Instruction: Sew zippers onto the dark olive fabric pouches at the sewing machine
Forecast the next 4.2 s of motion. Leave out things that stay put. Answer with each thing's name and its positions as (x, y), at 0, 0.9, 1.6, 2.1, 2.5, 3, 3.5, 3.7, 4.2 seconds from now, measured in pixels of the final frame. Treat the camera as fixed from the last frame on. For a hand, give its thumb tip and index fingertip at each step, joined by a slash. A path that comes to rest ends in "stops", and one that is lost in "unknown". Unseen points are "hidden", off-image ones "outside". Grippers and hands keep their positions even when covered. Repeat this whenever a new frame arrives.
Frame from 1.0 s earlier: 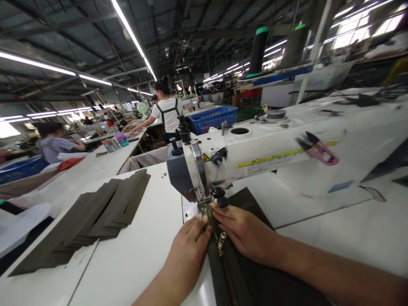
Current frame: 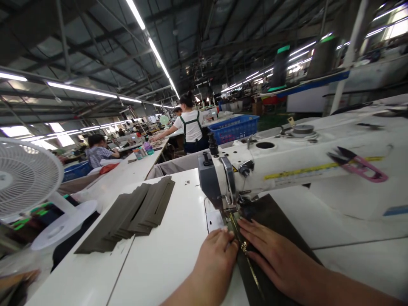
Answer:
dark olive pouch with gold zipper: (271, 251) (255, 235) (252, 232) (260, 231) (256, 221) (258, 221) (253, 213) stops
left hand: (238, 249)/(242, 245) (227, 232)/(232, 229) (232, 242)/(233, 237) (232, 244)/(238, 241) (228, 237)/(234, 234) (232, 238)/(239, 239) (231, 226)/(232, 229) (230, 229)/(233, 230) (228, 226)/(231, 231)
right hand: (252, 252)/(237, 232) (239, 223)/(231, 222) (237, 213)/(234, 219) (250, 251)/(233, 234) (245, 244)/(232, 225) (249, 239)/(234, 229) (242, 227)/(225, 221) (240, 227)/(226, 222) (239, 224)/(229, 226)

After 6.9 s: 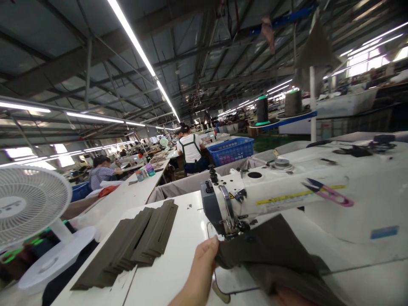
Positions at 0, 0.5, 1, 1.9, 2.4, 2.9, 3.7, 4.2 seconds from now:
dark olive pouch with gold zipper: (271, 255) (275, 260) (278, 265) (284, 273) (284, 268) (286, 267) (282, 267) (288, 265)

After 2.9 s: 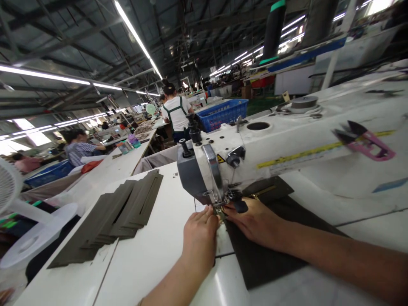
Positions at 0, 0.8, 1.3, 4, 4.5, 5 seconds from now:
right hand: (229, 214)/(220, 217) (230, 212)/(223, 215) (227, 214)/(225, 209) unknown

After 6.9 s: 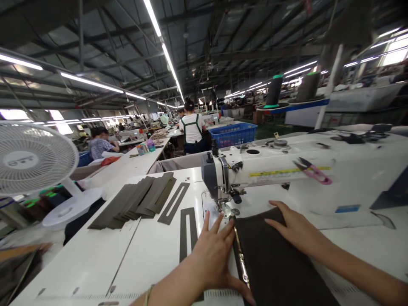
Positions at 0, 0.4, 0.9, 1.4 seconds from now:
dark olive pouch with gold zipper: (274, 259) (277, 264) (281, 273) (263, 252)
olive slotted rectangular fabric strip: (188, 238) (188, 238) (188, 238) (203, 279)
left hand: (259, 303)/(241, 226) (262, 299)/(239, 222) outside/(238, 272) (197, 291)/(201, 261)
right hand: (267, 213)/(268, 205) (258, 238)/(250, 215) (252, 261)/(240, 233) (245, 259)/(233, 230)

